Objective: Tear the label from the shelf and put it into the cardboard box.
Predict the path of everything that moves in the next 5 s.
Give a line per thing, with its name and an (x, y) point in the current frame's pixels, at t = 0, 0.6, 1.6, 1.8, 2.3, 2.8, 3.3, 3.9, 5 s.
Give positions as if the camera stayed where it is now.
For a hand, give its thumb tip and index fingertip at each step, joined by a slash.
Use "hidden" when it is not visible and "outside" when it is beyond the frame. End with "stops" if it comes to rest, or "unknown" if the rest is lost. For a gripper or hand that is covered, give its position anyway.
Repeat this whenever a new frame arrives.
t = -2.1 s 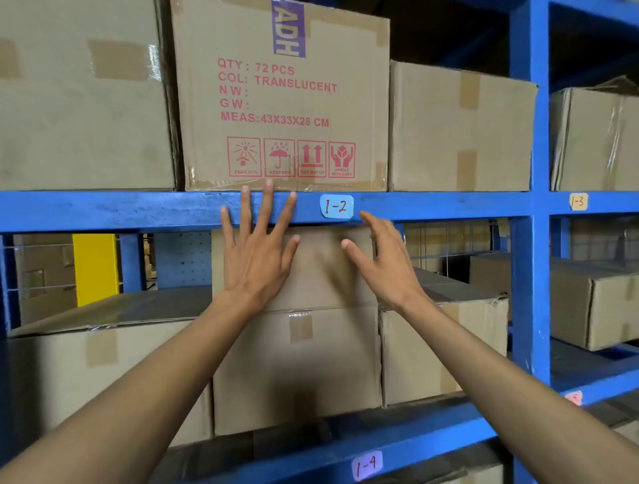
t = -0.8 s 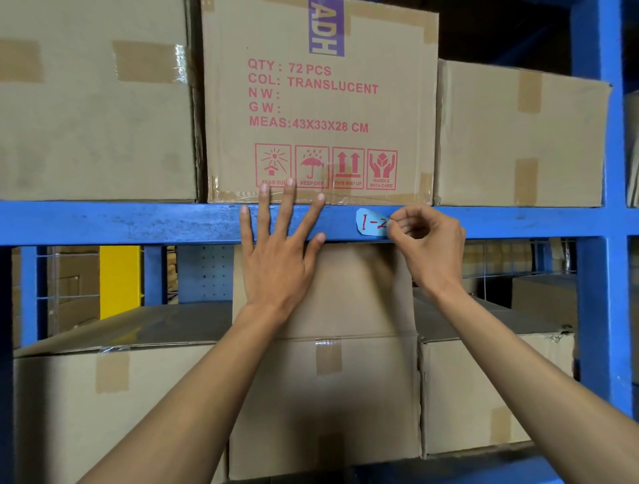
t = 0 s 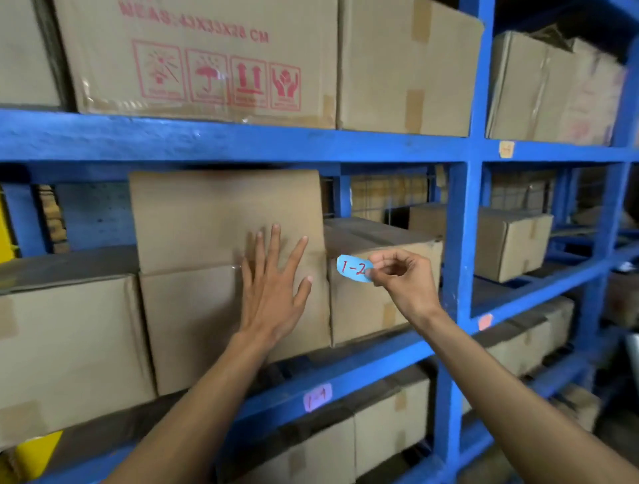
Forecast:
light blue 1-2 label: (354, 268) (411, 360) (461, 426) (497, 470) outside outside outside outside outside
left hand: (308, 277)/(301, 235) (386, 368)/(378, 341) (440, 439)/(445, 401) (463, 463)/(465, 437) (493, 456)/(495, 434) (494, 464)/(492, 442) (495, 465)/(491, 444) (498, 456)/(495, 436) (444, 416)/(435, 404)
right hand: (368, 274)/(370, 264) (430, 361)/(431, 353) (485, 405)/(486, 402) (520, 446)/(520, 440) outside outside outside outside (462, 405)/(463, 393)

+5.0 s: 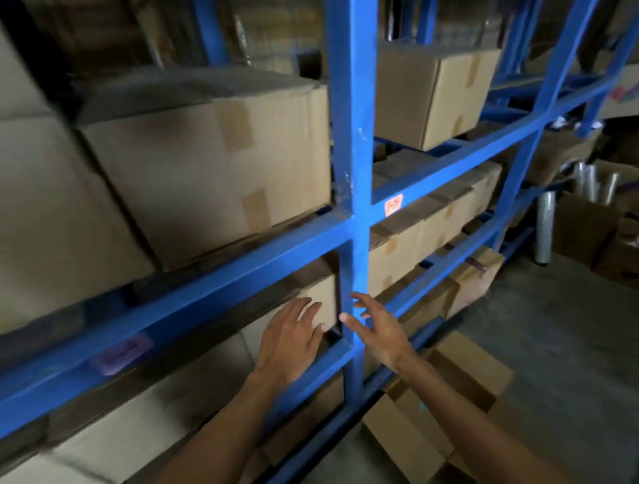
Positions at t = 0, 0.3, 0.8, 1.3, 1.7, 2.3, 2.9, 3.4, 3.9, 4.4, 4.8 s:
purple 1-4 label: (123, 353) (123, 353) (123, 353) (124, 358) (202, 322) (323, 291) (403, 309) (449, 379) (440, 393) (440, 398) (439, 398)
left hand: (319, 328)/(315, 312) (196, 354)/(201, 322) (60, 377)/(53, 347) (68, 378)/(49, 343) (79, 372)/(59, 350) (256, 316)/(235, 271) (371, 321)/(379, 289) (397, 328)/(402, 311) (397, 337)/(396, 321) stops
right hand: (341, 313)/(349, 294) (236, 326)/(236, 307) (129, 354)/(129, 326) (134, 354)/(132, 345) (211, 326)/(206, 318) (338, 287)/(334, 283) (423, 306)/(421, 303) (467, 364)/(460, 361) (448, 373)/(449, 372) (455, 372)/(457, 374) (459, 373)/(457, 372)

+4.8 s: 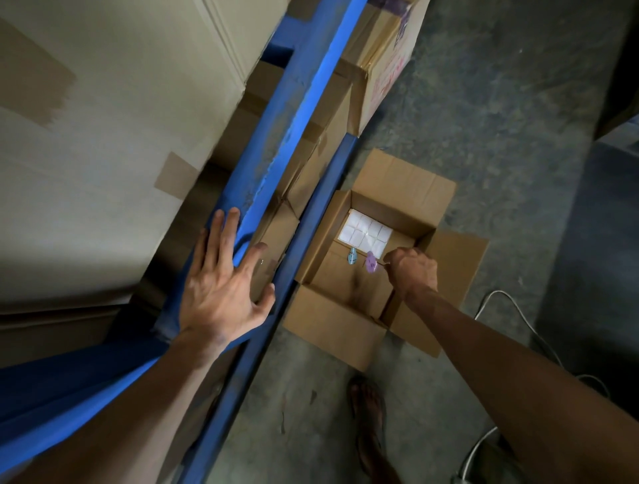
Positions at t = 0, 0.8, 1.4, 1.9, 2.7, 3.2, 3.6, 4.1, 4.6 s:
pink 1-5 label: hidden hidden hidden hidden hidden (379, 285) (386, 289) (378, 264) (342, 267)
left hand: (268, 284)/(256, 247) (267, 309)/(245, 251) unknown
right hand: (394, 264)/(390, 259) (332, 279)/(335, 236) unknown

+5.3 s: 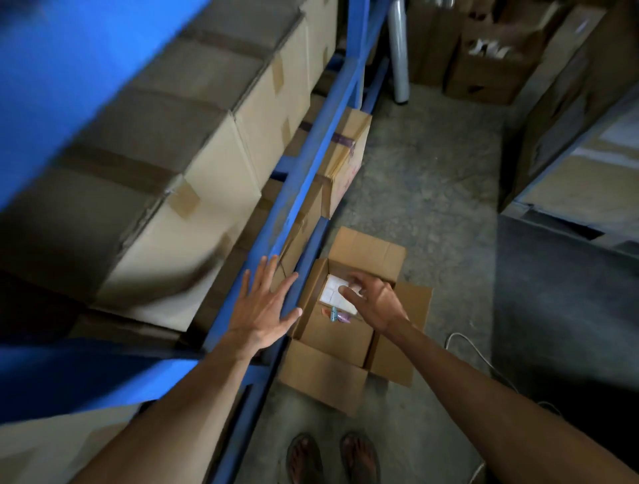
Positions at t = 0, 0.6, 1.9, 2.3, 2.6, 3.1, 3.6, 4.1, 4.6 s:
orange 1-3 label: hidden hidden hidden hidden hidden hidden hidden outside (274, 190)
left hand: (301, 305)/(293, 268) (229, 143)/(222, 84) unknown
right hand: (341, 286)/(345, 277) (334, 57)/(343, 15) unknown

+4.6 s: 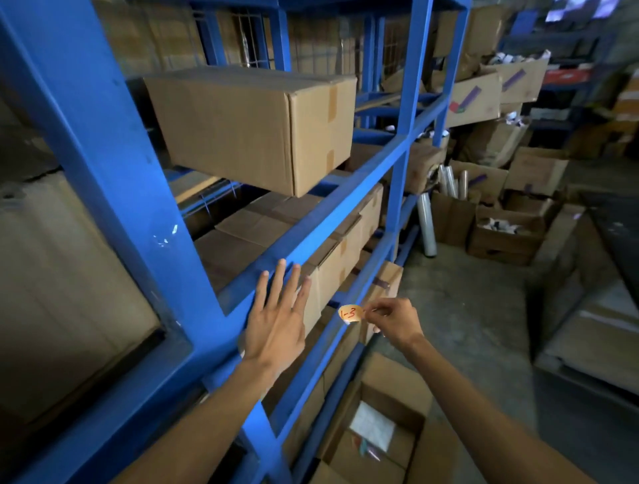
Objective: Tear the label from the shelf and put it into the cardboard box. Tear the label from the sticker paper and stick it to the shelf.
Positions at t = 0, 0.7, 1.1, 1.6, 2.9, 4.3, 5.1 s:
orange 1-3 label: (350, 313) (388, 436) (380, 432) (375, 421) (365, 451) hidden hidden
left hand: (296, 321)/(301, 275) (314, 418)/(321, 391) (325, 410)/(328, 385) (329, 408)/(326, 386) (333, 412)/(330, 384) outside unknown
right hand: (367, 318)/(364, 314) (400, 441)/(397, 438) (392, 433)/(390, 432) (380, 424)/(383, 425) (367, 413)/(370, 412) outside unknown

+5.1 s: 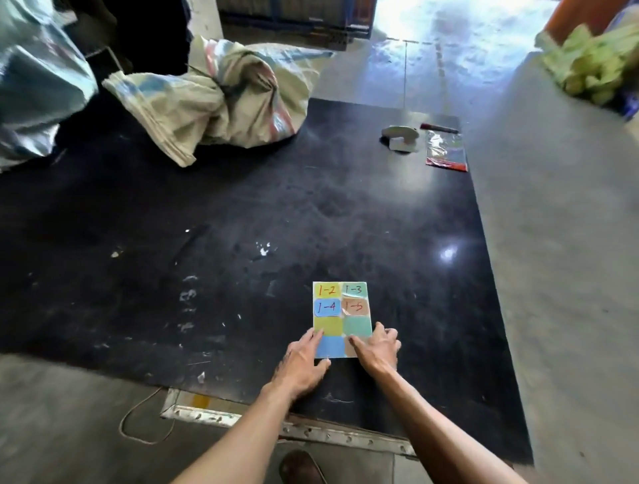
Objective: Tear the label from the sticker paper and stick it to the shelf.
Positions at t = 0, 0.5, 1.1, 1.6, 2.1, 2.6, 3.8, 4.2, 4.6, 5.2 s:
multicolored sticker sheet: (341, 319) (342, 320) (326, 312) (125, 339) hidden hidden hidden hidden hidden hidden
mint green 1-3 label: (353, 289) (353, 289) (329, 276) (158, 263) outside hidden hidden hidden hidden hidden
left hand: (328, 358)/(320, 327) (324, 373)/(326, 340) (320, 371)/(318, 342) (135, 326)/(156, 323) outside unknown
right hand: (352, 334)/(372, 331) (355, 328)/(369, 325) (342, 303)/(344, 312) (185, 302)/(181, 304) outside unknown

